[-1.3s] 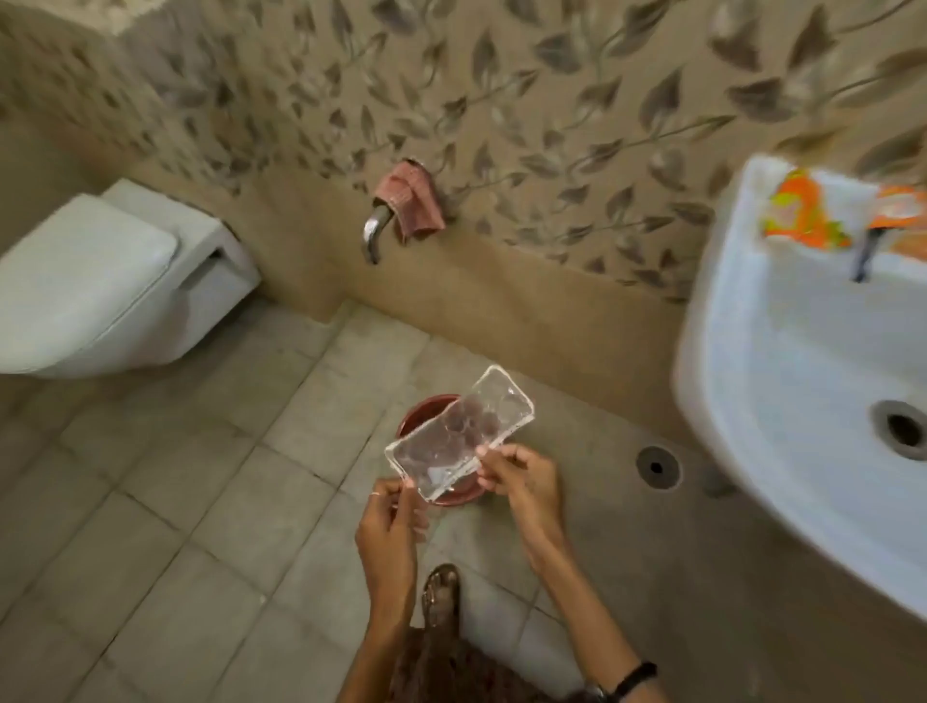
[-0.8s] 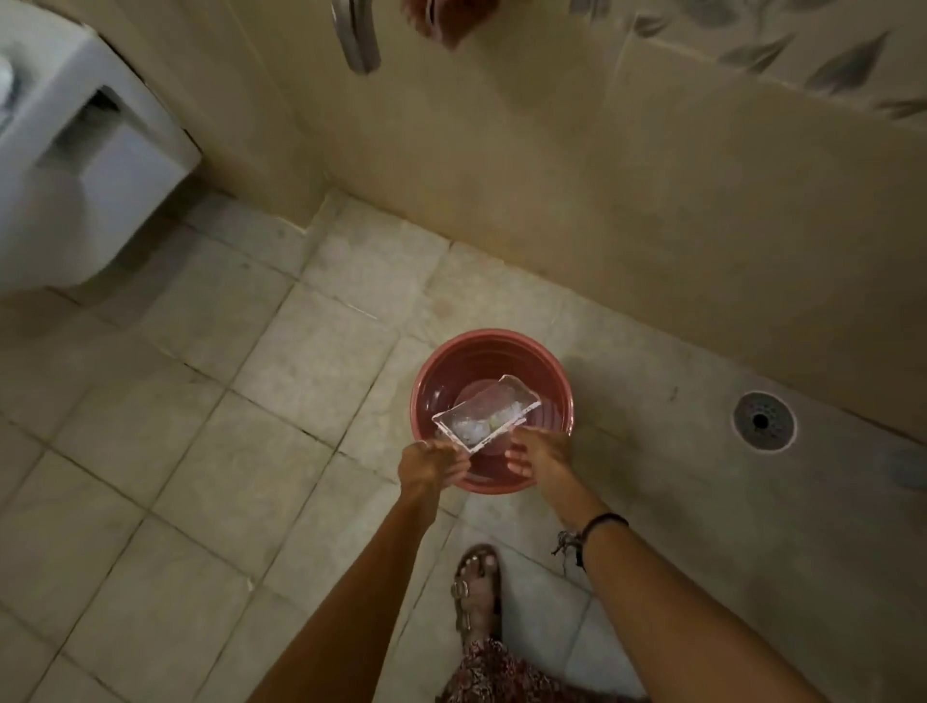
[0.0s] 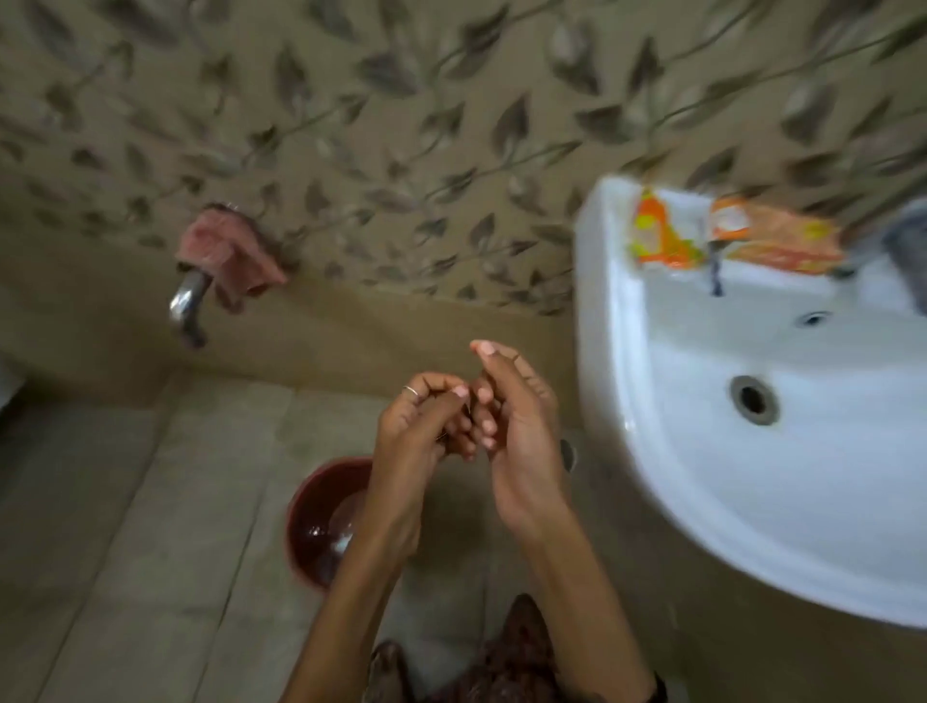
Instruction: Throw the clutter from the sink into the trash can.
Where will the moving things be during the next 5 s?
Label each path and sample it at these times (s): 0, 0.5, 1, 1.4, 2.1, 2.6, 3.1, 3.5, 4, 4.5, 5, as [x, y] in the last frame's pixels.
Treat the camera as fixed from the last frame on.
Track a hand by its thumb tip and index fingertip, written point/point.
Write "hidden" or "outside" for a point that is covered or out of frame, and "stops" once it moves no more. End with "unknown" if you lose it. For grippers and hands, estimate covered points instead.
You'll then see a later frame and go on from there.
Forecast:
orange cardboard soap box: [778, 236] [778, 236] [780, 235] [771, 230] [342, 462] [361, 516] hidden hidden hidden [375, 530] [375, 530]
orange and clear plastic wrapper: [674, 239] [674, 239] [674, 239] [674, 239] [674, 239] [674, 239] [674, 239] [674, 239] [682, 240] [657, 217] [361, 434]
left hand: [464, 392]/[472, 400] [768, 243]/[768, 230] [755, 252]/[747, 197] [741, 261]/[735, 188] [333, 490]/[303, 453] [346, 540]/[345, 537] [349, 486]/[359, 482] [493, 280]/[506, 274] [637, 210]/[627, 210] [597, 227]/[594, 217] [339, 454]/[325, 442]
right hand: [476, 350]/[474, 355] [831, 290]/[835, 282] [831, 252]/[832, 247] [832, 244]/[840, 243] [361, 463]/[365, 441] [366, 513]/[375, 503] [356, 475]/[350, 472] [511, 272]/[506, 259] [737, 260]/[743, 260] [691, 266]/[722, 236] [395, 460]/[403, 439]

